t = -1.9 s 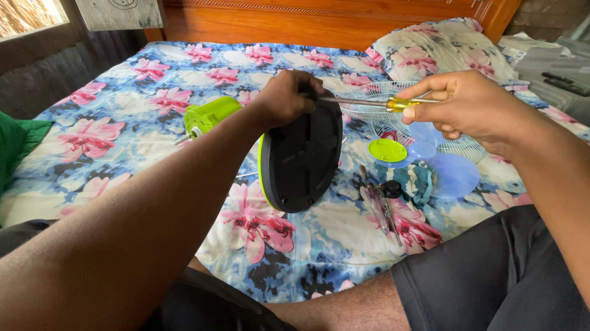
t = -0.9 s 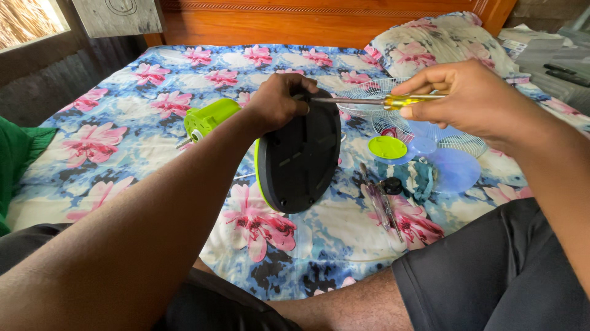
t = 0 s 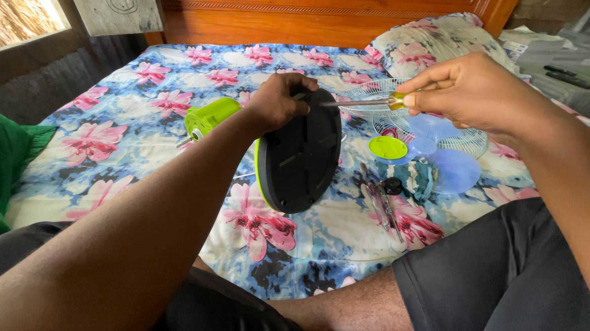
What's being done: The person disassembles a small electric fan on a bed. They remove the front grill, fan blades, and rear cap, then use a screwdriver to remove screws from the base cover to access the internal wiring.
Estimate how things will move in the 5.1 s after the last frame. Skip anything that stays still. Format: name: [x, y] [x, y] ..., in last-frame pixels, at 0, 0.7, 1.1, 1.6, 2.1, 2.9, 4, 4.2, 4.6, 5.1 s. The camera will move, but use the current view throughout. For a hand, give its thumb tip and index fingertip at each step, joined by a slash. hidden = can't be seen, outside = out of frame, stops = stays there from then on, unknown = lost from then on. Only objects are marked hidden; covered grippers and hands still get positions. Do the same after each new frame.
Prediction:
yellow-handled screwdriver: [391, 101] [399, 115] [378, 140] [359, 137] [353, 131] [352, 130] [350, 125] [356, 124] [357, 127] [361, 125]
left hand: [307, 111]/[316, 91] [255, 98]/[256, 110] [291, 138]/[289, 115] [294, 139]/[283, 108] stops
right hand: [411, 105]/[403, 95] [418, 115]/[410, 131] [397, 143]/[388, 156] [371, 147]/[367, 148] [363, 140]/[351, 121] [358, 143]/[339, 125] [363, 125]/[354, 119] [377, 102]/[349, 129] [381, 119]/[369, 107] [389, 138]/[380, 113]

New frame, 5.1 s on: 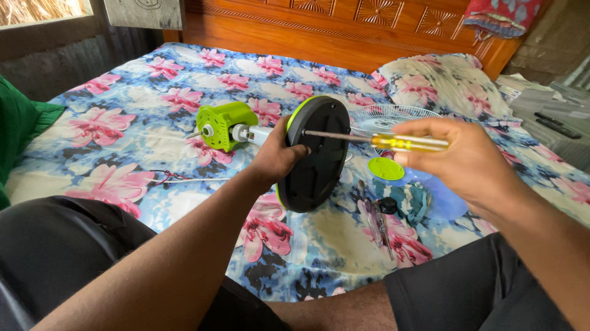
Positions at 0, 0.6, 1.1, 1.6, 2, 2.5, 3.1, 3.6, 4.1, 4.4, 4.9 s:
yellow-handled screwdriver: [376, 141] [378, 138] [379, 139] [376, 139] [382, 143] [399, 141] [431, 142] [375, 191] [385, 152] stops
left hand: [306, 150]/[299, 116] [307, 151]/[301, 119] [306, 149]/[299, 117] [305, 150]/[299, 117] [305, 149]/[300, 119] [313, 141]/[309, 114] [317, 158]/[311, 102] [302, 146]/[306, 142] [299, 154]/[300, 145] [299, 154]/[300, 146] [292, 128]/[313, 138]
right hand: [402, 155]/[394, 132] [415, 143]/[410, 130] [430, 133]/[411, 133] [420, 149]/[414, 130] [435, 141]/[422, 139] [457, 138]/[440, 138] [490, 141]/[473, 142] [417, 180]/[399, 187] [436, 153]/[413, 154] [433, 151]/[412, 152] [437, 153]/[416, 155]

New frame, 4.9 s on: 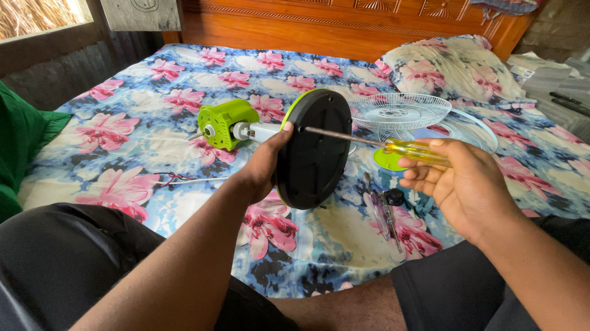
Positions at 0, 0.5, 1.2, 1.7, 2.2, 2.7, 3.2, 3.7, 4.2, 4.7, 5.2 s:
green table fan body with black base: [301, 145] [303, 148] [290, 122] [271, 104] [296, 134] [300, 142] stops
yellow-handled screwdriver: [384, 144] [402, 129] [402, 133] [382, 156] [350, 192] [354, 205] [359, 199] [358, 203] [359, 205] [361, 197] [360, 197]
left hand: [288, 125]/[312, 134] [295, 130]/[305, 138] [243, 78]/[272, 86] [204, 60]/[244, 63] [264, 96]/[277, 109] [287, 118]/[300, 126] [288, 125]/[298, 128] [264, 144]/[278, 162] [273, 145]/[301, 180] [304, 179]/[302, 182] [304, 179]/[302, 178]
right hand: [438, 144]/[416, 147] [445, 143]/[424, 140] [444, 148]/[420, 135] [414, 166]/[394, 155] [373, 201]/[358, 190] [373, 199]/[357, 213] [379, 189]/[363, 201] [374, 190]/[357, 201] [375, 202]/[363, 192] [375, 197]/[364, 186] [376, 195]/[367, 188]

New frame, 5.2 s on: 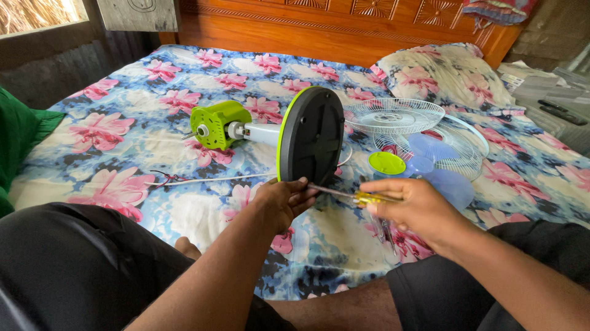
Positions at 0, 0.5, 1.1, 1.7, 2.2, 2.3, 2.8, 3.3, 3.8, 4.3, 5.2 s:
right hand: [375, 196]/[365, 189] [377, 198]/[365, 190] [384, 186]/[362, 198] [389, 184]/[368, 194] [384, 188]/[367, 196] [378, 199]/[360, 202] [377, 203]/[362, 209] [389, 186]/[370, 200] [379, 196]/[367, 198] [375, 216]/[366, 196] [381, 199]/[366, 208]

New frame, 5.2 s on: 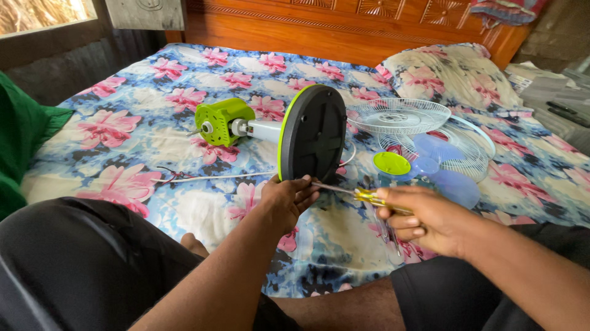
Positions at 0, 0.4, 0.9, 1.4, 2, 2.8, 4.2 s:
yellow-handled screwdriver: [360, 195] [359, 196] [361, 200] [356, 195] [358, 197] [359, 200] [367, 251]
left hand: [306, 179]/[301, 174] [307, 178]/[302, 173] [307, 179]/[300, 174] [304, 181]/[298, 174] [304, 181]/[299, 173] [293, 187]/[298, 186] [277, 136]/[285, 165]
right hand: [384, 199]/[368, 208] [388, 201]/[365, 210] [376, 205]/[366, 196] [375, 203]/[368, 186] [390, 184]/[372, 197] [365, 202]/[350, 193] [301, 133]/[296, 105]

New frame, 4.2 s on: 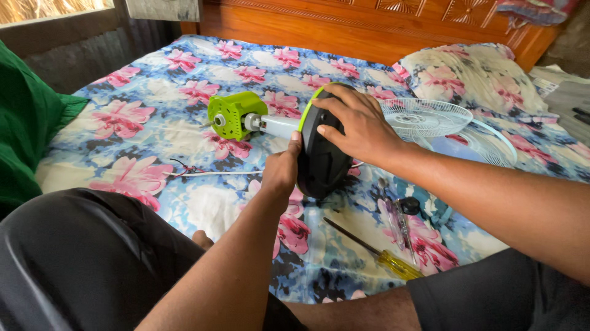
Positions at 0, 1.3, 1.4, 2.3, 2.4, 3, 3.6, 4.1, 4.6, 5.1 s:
green table fan body with black base: [310, 138] [309, 136] [312, 136] [301, 107] [300, 106] [282, 87] [298, 100] [308, 112] [318, 129] [315, 129]
small clear-handled screwdriver: [404, 230] [404, 230] [404, 230] [410, 230] [412, 225] [375, 169] [350, 173] [356, 180] [357, 197] [349, 195]
left hand: [296, 133]/[301, 163] [326, 176]/[300, 159] [324, 191]/[301, 173] [292, 138]/[290, 154] [289, 138]/[289, 155] [254, 112]/[260, 127] [280, 131]/[285, 144] [298, 143]/[300, 158] [314, 158]/[308, 170] [311, 159]/[305, 168]
right hand: [322, 131]/[318, 101] [364, 190]/[361, 189] [388, 214]/[385, 217] [394, 223]/[395, 205] [397, 216]/[402, 206] [373, 167]/[371, 173] [342, 173]/[341, 178] [349, 182]/[352, 176] [351, 191]/[337, 203] [346, 195]/[343, 203]

